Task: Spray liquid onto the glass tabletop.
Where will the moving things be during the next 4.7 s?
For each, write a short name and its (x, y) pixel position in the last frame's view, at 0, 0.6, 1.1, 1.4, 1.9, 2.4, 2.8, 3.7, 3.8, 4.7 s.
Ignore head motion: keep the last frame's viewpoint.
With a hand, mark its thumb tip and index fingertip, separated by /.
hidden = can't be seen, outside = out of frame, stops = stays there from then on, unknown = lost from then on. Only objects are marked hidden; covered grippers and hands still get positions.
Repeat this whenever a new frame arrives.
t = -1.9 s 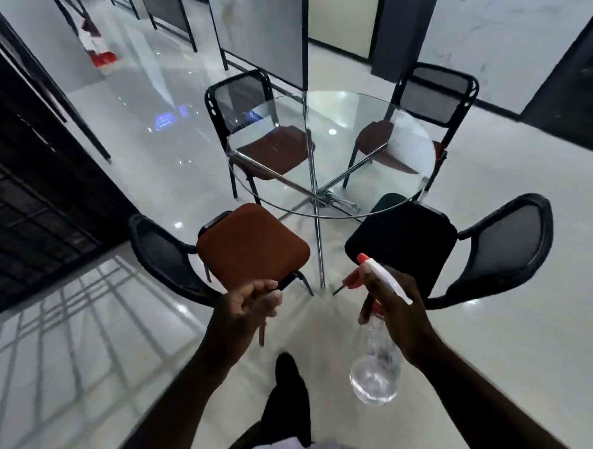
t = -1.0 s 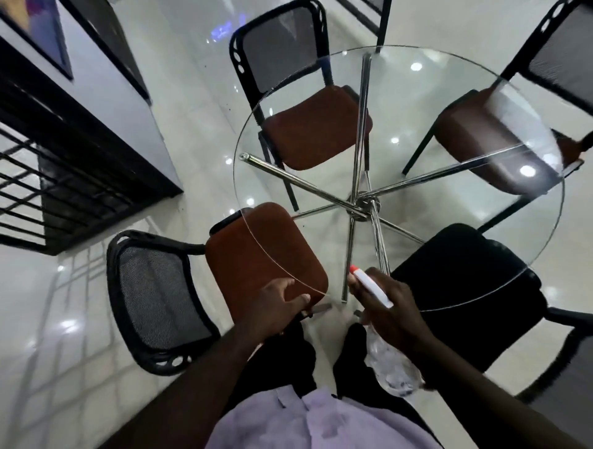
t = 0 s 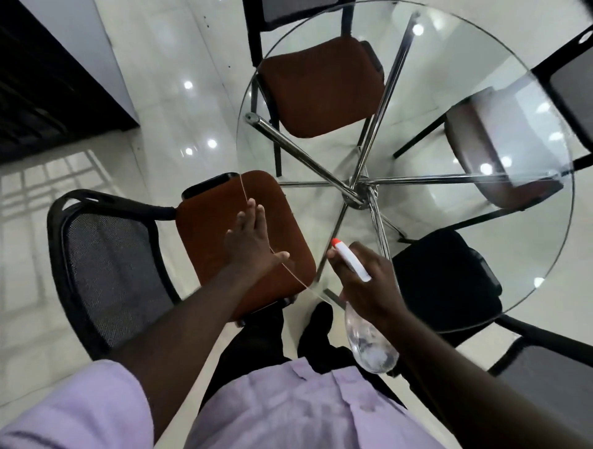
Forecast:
clear spray bottle with white and red trigger: (365, 322) (345, 264) (327, 213) (329, 192) (360, 202) (387, 335) (388, 381) (472, 379) (467, 354) (501, 424)
left hand: (289, 252)/(258, 202) (272, 236)/(257, 203) (271, 235)/(251, 173) (268, 235)/(254, 174) (272, 232)/(265, 171) (287, 275)/(289, 253) (297, 277)/(295, 250) (357, 310)/(363, 280) (354, 298)/(362, 266) (381, 328)/(397, 295)
right hand: (332, 254)/(341, 268) (315, 190)/(322, 207) (304, 137)/(310, 162) (306, 112)/(313, 141) (355, 126)/(347, 141) (369, 267)/(373, 282) (357, 303)/(369, 325) (451, 300)/(465, 324) (444, 275)/(460, 299) (492, 344)/(500, 367)

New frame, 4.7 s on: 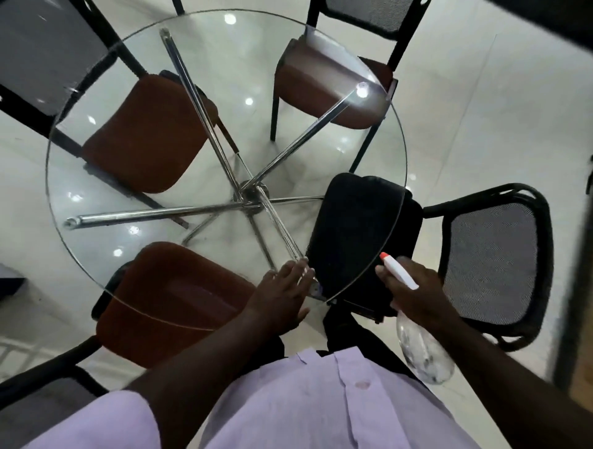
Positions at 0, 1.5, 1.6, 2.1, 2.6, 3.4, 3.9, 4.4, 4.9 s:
clear spray bottle with white and red trigger: (417, 329) outside outside outside outside outside (548, 11) (453, 29) (427, 42)
left hand: (304, 315)/(302, 276) outside outside outside outside outside (464, 112)/(449, 120) (432, 128)/(407, 151) (430, 127)/(408, 154)
right hand: (379, 266)/(392, 282) outside outside outside outside outside (522, 20)/(503, 35) (417, 62)/(424, 50) (406, 84)/(405, 79)

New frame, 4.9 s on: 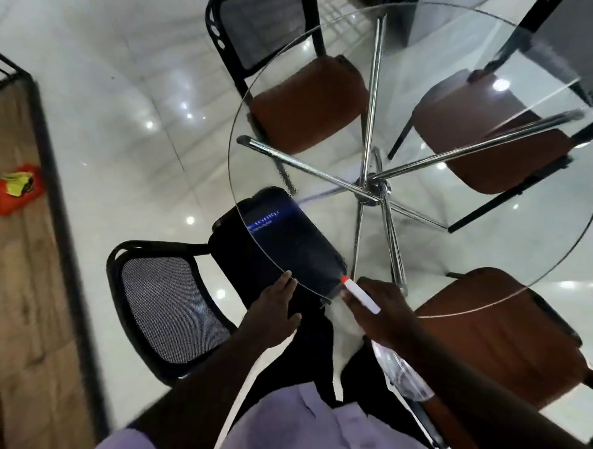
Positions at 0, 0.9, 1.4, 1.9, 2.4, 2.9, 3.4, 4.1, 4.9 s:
clear spray bottle with white and red trigger: (393, 356) (361, 298) (408, 264) (441, 320) (451, 407) (522, 364) (531, 396) outside hidden
left hand: (302, 313)/(292, 277) (298, 262)/(283, 210) (320, 291)/(325, 253) (319, 308)/(325, 277) (340, 318)/(348, 276) (401, 314)/(406, 271) (396, 344)/(389, 292) outside/(432, 407) unknown
right hand: (349, 286)/(358, 295) (333, 248)/(344, 259) (380, 206)/(393, 220) (429, 258)/(434, 275) (424, 335)/(438, 354) (497, 287)/(512, 308) (526, 321)/(540, 351) outside unknown

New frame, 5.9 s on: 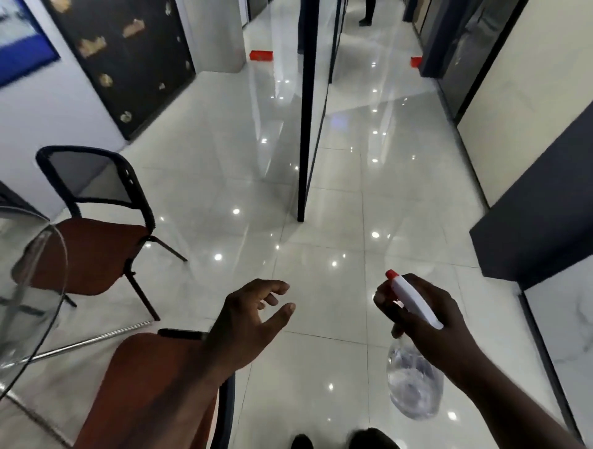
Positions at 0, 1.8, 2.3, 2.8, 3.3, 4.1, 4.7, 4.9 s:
clear spray bottle with white and red trigger: (411, 356) (88, 183) (59, 187) (32, 190) (3, 194) (50, 174) (14, 168) (22, 171)
right hand: (378, 291)/(380, 296) (34, 200)/(47, 203) unknown

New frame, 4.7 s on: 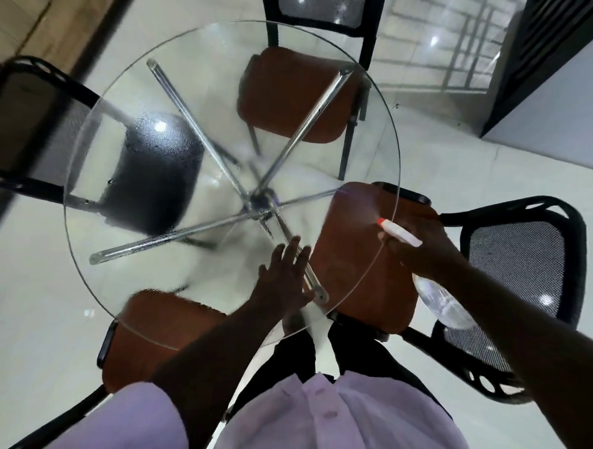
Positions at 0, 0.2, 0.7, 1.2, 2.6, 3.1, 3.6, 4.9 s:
clear spray bottle with white and red trigger: (434, 285) (437, 286) (386, 205) (445, 168) (245, 202) (225, 320) outside outside
left hand: (315, 293)/(306, 245) (317, 294)/(308, 249) (311, 273)/(306, 234) (311, 212)/(297, 168) (207, 269)/(186, 250) unknown
right hand: (380, 233)/(391, 245) (385, 241)/(390, 243) (324, 175)/(341, 179) (392, 133)/(398, 134) (183, 157)/(200, 162) unknown

